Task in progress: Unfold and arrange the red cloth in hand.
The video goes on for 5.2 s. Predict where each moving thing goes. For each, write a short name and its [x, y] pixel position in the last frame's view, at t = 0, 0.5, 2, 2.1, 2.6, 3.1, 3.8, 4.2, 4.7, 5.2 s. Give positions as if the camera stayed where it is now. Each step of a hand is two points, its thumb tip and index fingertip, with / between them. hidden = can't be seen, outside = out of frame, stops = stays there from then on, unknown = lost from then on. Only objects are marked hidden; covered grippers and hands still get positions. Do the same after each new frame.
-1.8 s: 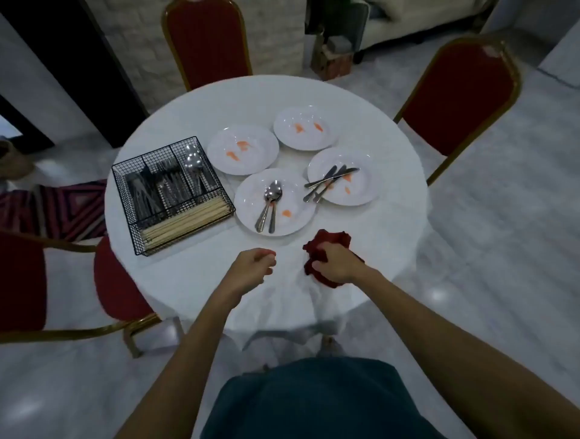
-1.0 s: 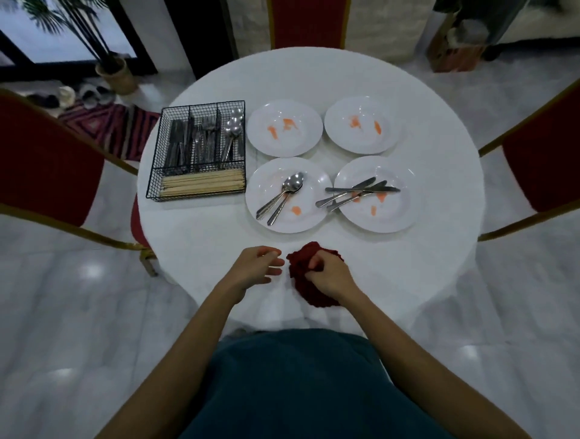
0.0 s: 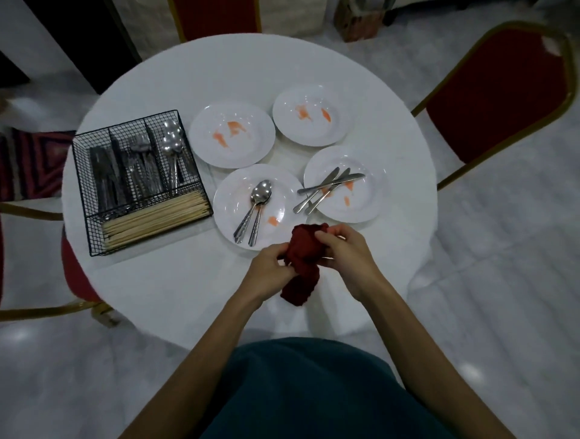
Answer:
red cloth: [304, 262] [311, 259] [280, 244] [280, 243] [273, 240] [286, 258] [292, 259] [294, 243] [295, 258] [301, 272]
left hand: [306, 264]/[307, 248] [302, 232]/[312, 237] [222, 228]/[233, 228] [226, 230]/[238, 235] [225, 240]/[227, 227] [231, 254]/[236, 229] [242, 262]/[243, 241] [240, 236]/[237, 241] [287, 245]/[290, 249] [275, 265]/[296, 243]
right hand: [317, 233]/[322, 238] [319, 242]/[306, 250] [338, 211]/[327, 217] [350, 195]/[325, 201] [325, 232]/[313, 224] [350, 233]/[361, 223] [347, 264]/[342, 240] [349, 239]/[347, 243] [315, 236]/[300, 251] [316, 264]/[305, 270]

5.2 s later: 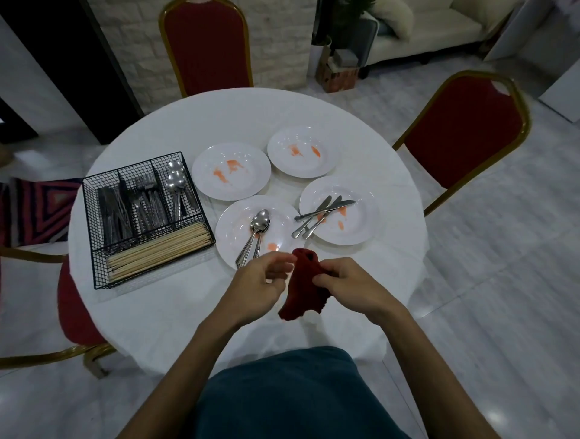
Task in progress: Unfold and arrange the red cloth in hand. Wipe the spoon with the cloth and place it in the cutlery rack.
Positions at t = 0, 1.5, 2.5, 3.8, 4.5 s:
red cloth: [304, 286] [305, 288] [320, 266] [338, 283] [354, 209]
metal spoon: [253, 235] [254, 234] [294, 238] [306, 264] [336, 239]
left hand: [278, 280]/[296, 257] [255, 239]/[251, 250] [288, 250]/[286, 258] [292, 248]/[290, 258] [322, 261]/[320, 273]
right hand: [316, 277]/[306, 284] [311, 272]/[304, 274] [339, 245]/[323, 254] [338, 275]/[329, 269] [363, 201]/[358, 207]

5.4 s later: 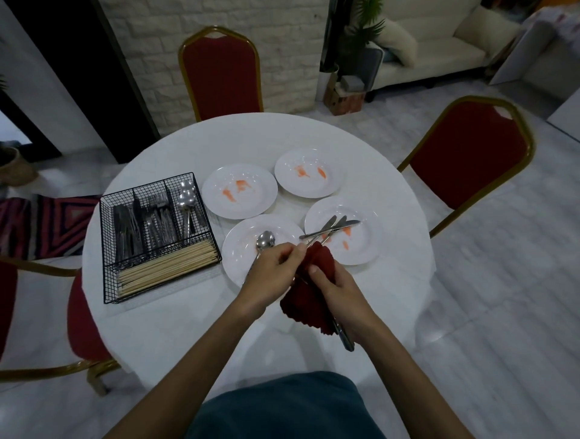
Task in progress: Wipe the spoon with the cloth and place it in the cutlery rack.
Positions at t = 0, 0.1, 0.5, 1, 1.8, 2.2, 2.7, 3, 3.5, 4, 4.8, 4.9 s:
red cloth: [310, 291] [305, 295] [303, 320] [291, 315] [278, 289] [286, 293] [286, 290] [294, 290] [310, 282] [313, 292] [304, 265] [302, 263]
metal spoon: [328, 311] [325, 315] [296, 288] [278, 287] [199, 229] [188, 213] [189, 213] [189, 213] [189, 213] [189, 213] hidden hidden
metal spoon: [256, 260] [256, 260] [256, 260] [256, 260] [256, 260] [256, 260] [256, 260] [258, 262] [254, 268] [255, 275] [295, 266] [299, 269]
left hand: [306, 242]/[307, 262] [300, 252]/[304, 263] [272, 246]/[276, 255] [247, 251]/[254, 255] [201, 235]/[204, 232] [183, 215]/[186, 220] [245, 254]/[246, 262] [252, 274]/[249, 278] [249, 273]/[249, 285] [247, 282]/[243, 289] [298, 286]/[301, 293] [299, 289]/[304, 297]
right hand: [310, 264]/[306, 257] [307, 273]/[305, 262] [299, 296]/[296, 293] [288, 293]/[284, 287] [275, 269]/[276, 267] [286, 272]/[285, 272] [301, 258]/[286, 272] [297, 262]/[291, 272] [339, 252]/[311, 262] [342, 265]/[315, 274] [316, 253]/[291, 262] [307, 254]/[289, 261]

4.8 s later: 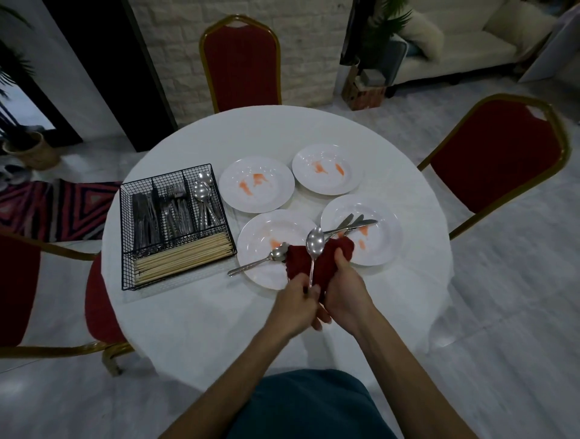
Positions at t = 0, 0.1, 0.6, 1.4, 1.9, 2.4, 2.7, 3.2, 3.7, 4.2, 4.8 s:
red cloth: [322, 262] [319, 260] [318, 254] [332, 303] [344, 252] [341, 259] [333, 266] [312, 289] [308, 293] [300, 295] [287, 285]
metal spoon: [313, 263] [317, 267] [311, 258] [297, 285] [316, 261] [346, 287] [347, 294] [298, 268] [294, 268] [281, 266] [263, 248]
left hand: [316, 284]/[318, 290] [317, 287]/[321, 295] [307, 276]/[313, 293] [285, 275]/[282, 286] [300, 267]/[294, 283] [323, 263]/[322, 275] [318, 266]/[330, 253] [275, 233]/[275, 232] [267, 237]/[268, 241] [252, 243]/[253, 243] [272, 252]/[274, 262]
right hand: [335, 251]/[308, 259] [326, 252]/[307, 258] [340, 240]/[308, 247] [326, 298]/[310, 284] [343, 243]/[334, 238] [342, 245]/[334, 246] [325, 247]/[318, 258] [304, 272]/[300, 275] [300, 274]/[296, 280] [290, 279]/[289, 286] [281, 269]/[278, 273]

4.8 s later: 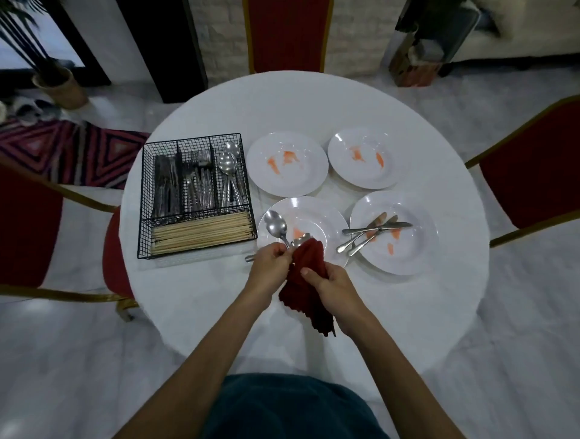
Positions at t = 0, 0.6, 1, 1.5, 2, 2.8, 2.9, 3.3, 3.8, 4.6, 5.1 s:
red cloth: [306, 287] [298, 264] [310, 268] [314, 273] [334, 279] [334, 284] [329, 305] [369, 252] [334, 301] [366, 251] [342, 279]
metal spoon: [287, 244] [241, 187] [235, 176] [236, 180] [236, 180] hidden hidden hidden hidden hidden hidden
metal spoon: [279, 250] [279, 250] [279, 250] [286, 248] [300, 259] [307, 281] [307, 285] [331, 271] [307, 266] [356, 286] [352, 312]
left hand: [296, 247]/[296, 259] [244, 201]/[246, 203] [233, 183]/[233, 188] [287, 246]/[281, 245] [303, 256]/[303, 261] [295, 273]/[295, 278] [291, 280]/[294, 284] [308, 277]/[308, 291] [301, 244]/[300, 243] [360, 297]/[349, 302] [326, 245]/[328, 252]
right hand: [304, 269]/[298, 271] [299, 246]/[293, 249] [311, 250]/[305, 253] [317, 256]/[309, 257] [360, 262]/[335, 268] [340, 283]/[334, 271] [331, 308]/[327, 295] [364, 245]/[363, 238] [337, 300]/[333, 292] [372, 238]/[369, 233] [337, 267]/[332, 268]

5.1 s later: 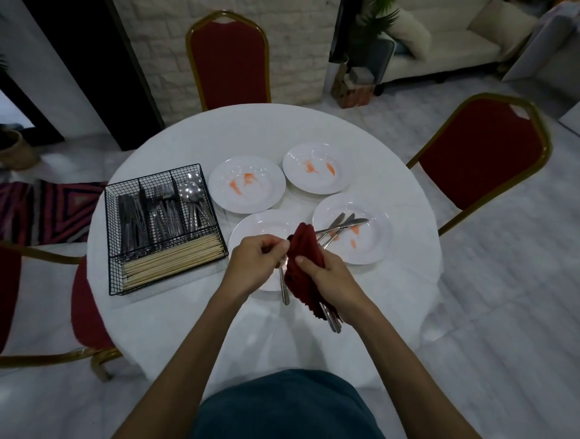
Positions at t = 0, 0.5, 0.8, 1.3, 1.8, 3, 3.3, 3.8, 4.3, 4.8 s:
red cloth: [305, 270] [299, 279] [297, 289] [284, 288] [272, 275] [290, 280] [296, 279] [318, 288] [321, 275] [330, 263]
metal spoon: [317, 294] [285, 269] [272, 265] [258, 262] [245, 247] [191, 203] [195, 203] stops
metal spoon: [282, 276] [282, 276] [282, 276] [282, 276] [282, 276] [282, 276] [282, 276] [281, 274] [307, 262] [326, 283]
left hand: [286, 242]/[290, 248] [263, 239]/[266, 249] [240, 240]/[244, 250] [226, 239]/[231, 248] [250, 253]/[254, 258] [196, 205]/[195, 210] [239, 226]/[241, 227] [292, 298]/[281, 308] [307, 291]/[310, 303] [325, 299]/[327, 311]
right hand: [299, 259]/[295, 262] [291, 268]/[290, 269] [286, 275]/[285, 276] [276, 274]/[274, 277] [265, 263]/[264, 264] [281, 265]/[281, 272] [296, 255]/[288, 269] [336, 259]/[314, 276] [346, 262]/[312, 265] [329, 248]/[316, 254]

